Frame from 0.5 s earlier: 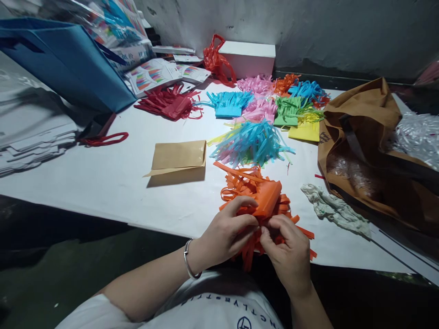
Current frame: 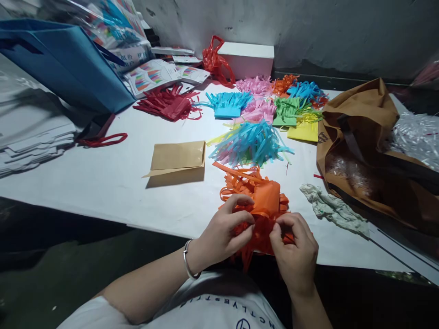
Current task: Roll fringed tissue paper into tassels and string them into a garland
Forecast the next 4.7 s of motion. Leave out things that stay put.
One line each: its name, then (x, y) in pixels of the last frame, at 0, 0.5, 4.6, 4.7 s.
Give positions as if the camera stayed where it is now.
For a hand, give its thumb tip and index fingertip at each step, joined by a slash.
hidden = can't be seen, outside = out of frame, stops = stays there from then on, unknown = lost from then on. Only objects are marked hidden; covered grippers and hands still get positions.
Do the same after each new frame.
stack of folded orange fringed tissue sheets: (261, 198) (259, 197) (205, 98) (205, 98)
orange fringed tissue sheet / tassel: hidden hidden (290, 212) (276, 231)
orange fringed tissue sheet / tassel: hidden hidden (291, 210) (277, 228)
left hand: (250, 225)/(254, 229) (254, 230)/(258, 232) (270, 225)/(281, 177) (271, 225)/(293, 199)
right hand: (277, 225)/(275, 229) (273, 220)/(267, 203) unknown

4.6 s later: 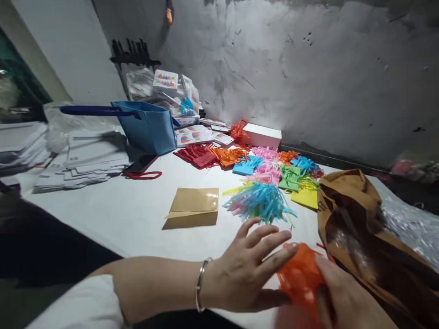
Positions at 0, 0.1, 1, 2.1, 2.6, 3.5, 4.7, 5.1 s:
orange fringed tissue sheet / tassel: (300, 274) (289, 293) (283, 298) (260, 276) (258, 277) (260, 269) (256, 262) (254, 272)
orange fringed tissue sheet / tassel: (300, 274) (292, 300) (296, 316) (262, 272) (253, 276) stops
left hand: (283, 286)/(293, 241) (284, 286)/(302, 262) unknown

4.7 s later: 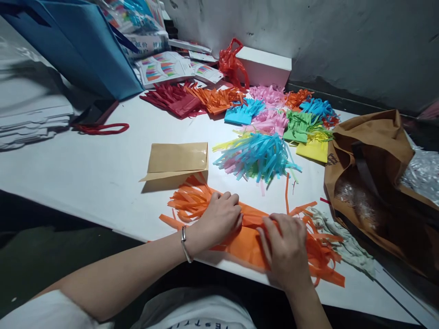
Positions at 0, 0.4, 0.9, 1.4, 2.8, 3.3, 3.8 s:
orange fringed tissue sheet / tassel: (252, 220) (250, 229) (250, 230) (247, 229) (260, 238) (260, 232) outside
left hand: (240, 212)/(234, 219) (246, 229)/(243, 231) (237, 222)/(233, 226) (241, 227)/(241, 230) (251, 229)/(247, 233) (256, 231)/(252, 236) (256, 242)/(264, 246)
right hand: (266, 225)/(264, 219) (261, 236)/(252, 231) (267, 230)/(267, 235) (253, 232)/(249, 235) (271, 241)/(266, 241) (266, 235)/(260, 238) outside

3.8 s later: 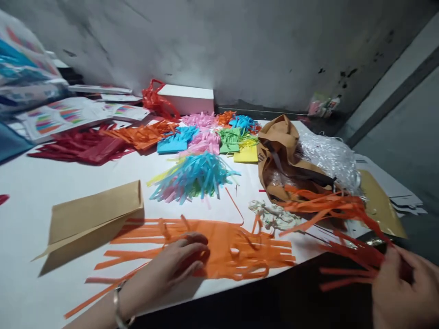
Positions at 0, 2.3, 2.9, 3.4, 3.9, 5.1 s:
orange fringed tissue sheet / tassel: (357, 233) hidden (260, 291) (230, 304) (226, 304) (227, 312)
left hand: (199, 258)/(210, 258) (284, 189)/(286, 188) (253, 253)/(250, 248) (223, 272)/(221, 266) (221, 276)/(224, 281) (226, 276)/(224, 284)

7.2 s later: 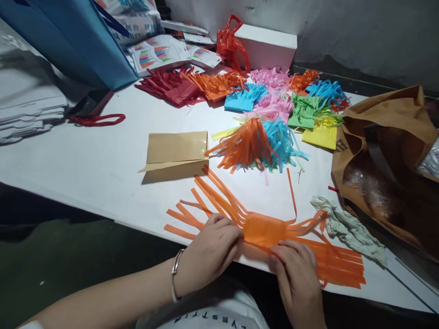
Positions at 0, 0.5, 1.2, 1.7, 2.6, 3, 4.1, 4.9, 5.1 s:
orange fringed tissue sheet / tassel: (263, 231) (266, 225) (260, 221) (258, 231) (260, 229) (260, 237) (260, 238) (264, 239) (268, 247)
left hand: (237, 239)/(243, 244) (242, 211)/(240, 218) (245, 211)/(242, 210) (244, 229)/(242, 235) (255, 228)/(254, 227) (245, 231)/(242, 236) (246, 230)/(244, 236) (255, 236)/(249, 240) (262, 241)/(263, 246)
right hand: (278, 257)/(271, 252) (281, 220)/(281, 221) (272, 244)/(261, 236) (274, 245)/(269, 242) (261, 236)/(258, 233) (279, 245)/(274, 244) (274, 242)/(269, 241) (268, 241)/(264, 239) (276, 247)/(268, 244)

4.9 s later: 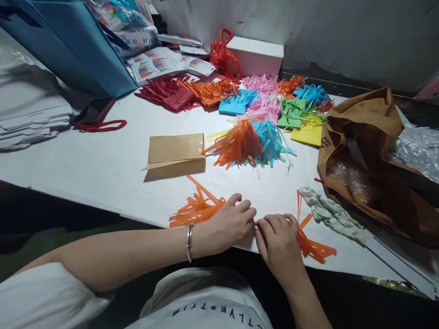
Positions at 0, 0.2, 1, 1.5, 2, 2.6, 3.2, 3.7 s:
orange fringed tissue sheet / tassel: (255, 223) (256, 226) (313, 267) (332, 251) (328, 242) (324, 258) (278, 268) (270, 274)
left hand: (248, 224)/(243, 228) (254, 225)/(254, 230) (321, 252)/(322, 257) (365, 219)/(361, 224) (351, 172)/(348, 177) (335, 227)/(319, 224) (282, 225)/(274, 227) (271, 234)/(270, 240)
right hand: (259, 227)/(256, 226) (265, 229)/(258, 227) (319, 256)/(327, 240) (352, 245)/(337, 251) (340, 230)/(326, 231) (330, 239)/(317, 240) (284, 240)/(279, 253) (276, 247)/(265, 250)

